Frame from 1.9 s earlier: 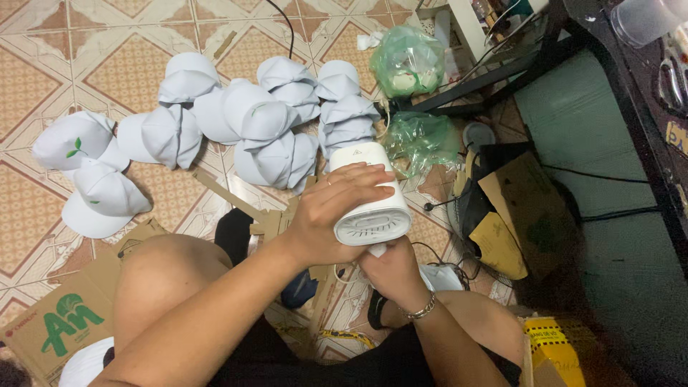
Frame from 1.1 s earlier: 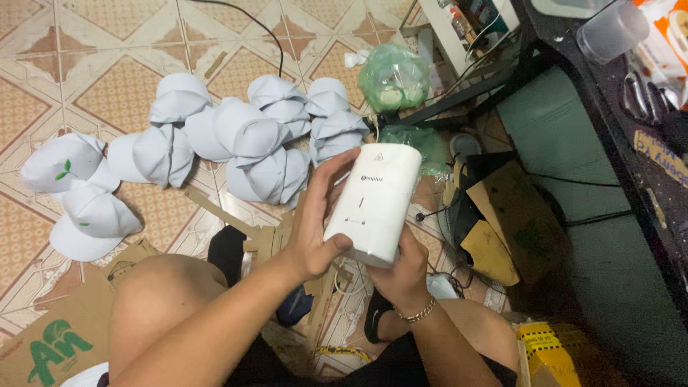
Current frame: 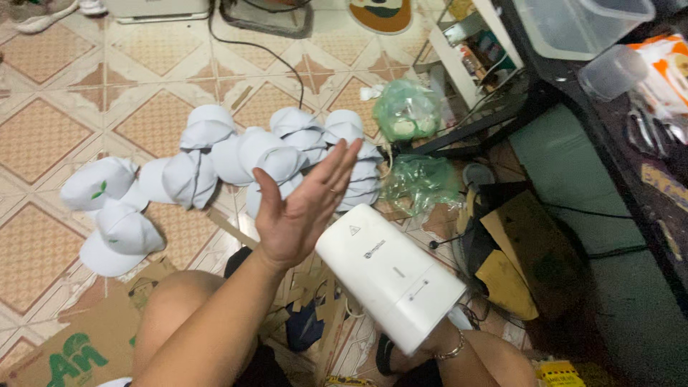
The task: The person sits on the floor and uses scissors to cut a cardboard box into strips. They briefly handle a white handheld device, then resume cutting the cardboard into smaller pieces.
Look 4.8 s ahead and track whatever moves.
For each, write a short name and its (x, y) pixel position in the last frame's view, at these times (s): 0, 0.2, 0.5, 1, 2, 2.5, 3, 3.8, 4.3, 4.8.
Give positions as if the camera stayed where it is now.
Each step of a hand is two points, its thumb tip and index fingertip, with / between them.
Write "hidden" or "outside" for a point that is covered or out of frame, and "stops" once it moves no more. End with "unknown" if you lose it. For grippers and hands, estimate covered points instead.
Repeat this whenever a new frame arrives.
white handheld steamer: (389, 277) (399, 265) (396, 262) (405, 258) (461, 228) (453, 230) (395, 251) (453, 215) (454, 228) (423, 224)
left hand: (254, 172)/(346, 142) (258, 177)/(354, 147) (269, 180)/(358, 159) (271, 177)/(351, 155) (215, 161)/(289, 156) (225, 155)/(293, 133) (278, 195)/(324, 152) (285, 165)/(296, 182) (384, 265)/(390, 198) (380, 256)/(331, 168)
right hand: (387, 322)/(375, 294) (388, 317)/(377, 284) (387, 317)/(381, 276) (387, 315)/(376, 280) (439, 292)/(418, 248) (431, 296)/(411, 254) (385, 318)/(366, 280) (438, 280)/(416, 245) (455, 302)/(437, 283) (408, 287)/(393, 259)

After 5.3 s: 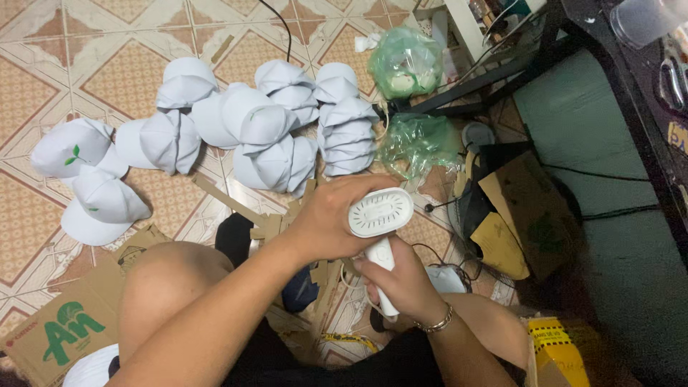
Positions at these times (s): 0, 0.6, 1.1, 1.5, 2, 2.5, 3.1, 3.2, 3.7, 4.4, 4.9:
white handheld steamer: (381, 218) (376, 211) (378, 213) (407, 187) (404, 183) (428, 175) (419, 175) (420, 170) (421, 160) (401, 166) (385, 188)
left hand: (391, 230)/(397, 185) (388, 217)/(386, 176) (393, 218)/(387, 172) (397, 230)/(385, 175) (400, 218)/(361, 158) (348, 166)/(332, 129) (355, 165)/(354, 154) (354, 165)/(354, 157) (355, 172)/(359, 168) (310, 135)/(313, 129) (222, 135)/(233, 148)
right hand: (358, 264)/(362, 254) (368, 250)/(359, 247) (369, 250)/(361, 247) (388, 242)/(399, 208) (381, 235)/(397, 203) (401, 211)/(415, 208) (390, 231)/(386, 233) (388, 231)/(386, 232) (379, 232)/(386, 224) (375, 248)/(395, 238) (354, 277)/(359, 272)

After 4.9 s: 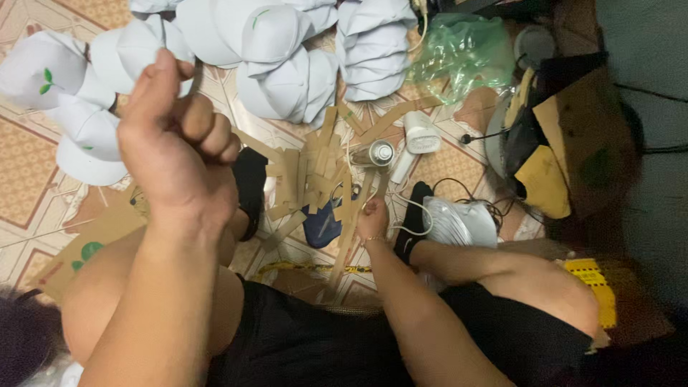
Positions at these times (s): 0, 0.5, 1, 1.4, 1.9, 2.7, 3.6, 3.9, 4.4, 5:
white handheld steamer: (417, 138) (416, 112) (424, 106) (426, 107) (417, 122) (428, 109) (449, 156) (452, 167) stops
left hand: (157, 57)/(182, 79) (211, 64)/(224, 82) (270, 77)/(278, 86) (282, 77)/(290, 88) (291, 83)/(298, 94) (297, 89)/(301, 98) (319, 97)/(323, 105) (324, 95)/(328, 104) (298, 72)/(302, 88) (101, 63)/(126, 75)
right hand: (364, 206)/(370, 201) (419, 154)/(428, 127) (397, 150)/(418, 131) (398, 145)/(419, 123) (379, 157)/(400, 148) (404, 149)/(417, 144) (449, 195)/(461, 181) (448, 204)/(463, 196) (432, 197)/(441, 195) (334, 219)/(343, 223)

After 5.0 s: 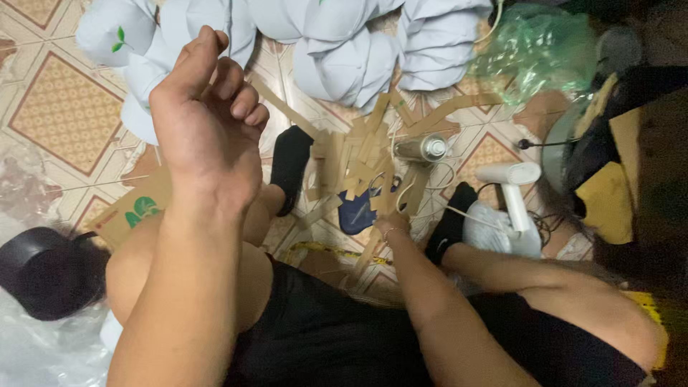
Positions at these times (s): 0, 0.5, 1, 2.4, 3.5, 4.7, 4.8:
metal scissors: (377, 184) (377, 184) (377, 184) hidden (490, 200) (396, 179) (387, 180)
cardboard strip with red print: (368, 253) (360, 242) (461, 270) (259, 39) (339, 55) (267, 136) (266, 138)
left hand: (201, 33)/(221, 47) (254, 34)/(265, 49) (367, 105)/(373, 105) (293, 49)/(288, 45) (357, 41)/(327, 2) (329, 124)/(305, 104) (323, 126)/(303, 106)
right hand: (373, 212)/(381, 217) (367, 215)/(372, 220) (459, 215)/(448, 221) (374, 186)/(372, 181) (444, 233)/(443, 209) (394, 180)/(377, 208) (382, 181)/(371, 209)

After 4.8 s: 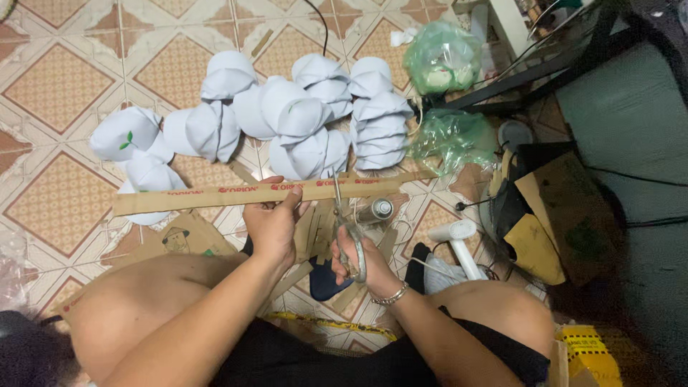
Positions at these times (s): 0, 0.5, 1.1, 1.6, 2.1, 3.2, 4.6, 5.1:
metal scissors: (344, 224) (376, 220) (428, 196) (346, 223) (345, 225) (412, 197) (384, 249) (393, 229)
cardboard strip with red print: (258, 195) (259, 190) (287, 157) (332, 184) (326, 189) hidden hidden hidden
plain corrugated cardboard strip: hidden hidden hidden hidden hidden hidden (295, 131) (308, 176)
left hand: (297, 189)/(283, 178) (305, 187)/(308, 180) (271, 160)/(270, 151) (314, 184)/(316, 176) (318, 187)/(317, 180) (268, 181)/(253, 187) (274, 126)/(263, 116) (309, 173)/(291, 161)
right hand: (341, 227)/(336, 252) (347, 229)/(351, 235) (402, 198)/(394, 210) (336, 245)/(336, 248) (345, 236)/(339, 260) (395, 215)/(395, 227) (376, 258)/(365, 268) (383, 233)/(362, 245)

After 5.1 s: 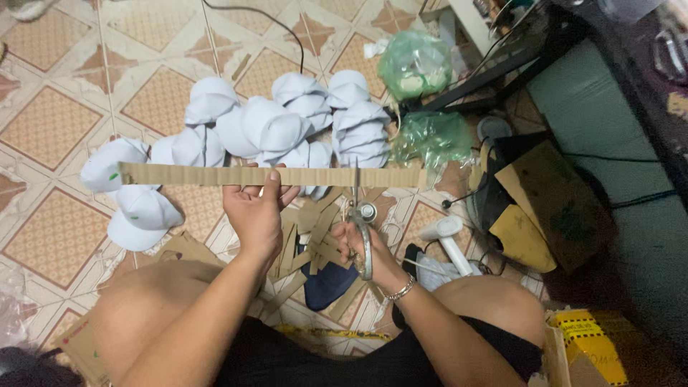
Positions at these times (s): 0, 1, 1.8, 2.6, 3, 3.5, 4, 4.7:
metal scissors: (358, 218) (340, 226) (325, 241) (331, 237) (343, 233) (371, 215) (393, 200) (374, 210)
plain corrugated cardboard strip: (274, 176) (262, 186) (249, 175) (310, 196) (273, 187) hidden hidden hidden
flat cardboard sheet with green logo: (151, 263) (151, 263) (151, 263) (151, 263) (151, 263) (151, 263) (116, 320) (128, 292)
left hand: (274, 173)/(258, 164) (229, 178)/(241, 176) (215, 172)/(215, 164) (288, 190)/(286, 184) (286, 198)/(271, 191) (132, 157)/(110, 127) (185, 313)/(181, 318) (155, 311)/(152, 305)
right hand: (350, 224)/(335, 238) (337, 228)/(329, 255) (323, 248)/(317, 276) (324, 235)/(320, 265) (329, 226)/(327, 258) (359, 206)/(355, 227) (384, 207)/(385, 226) (358, 215)/(362, 233)

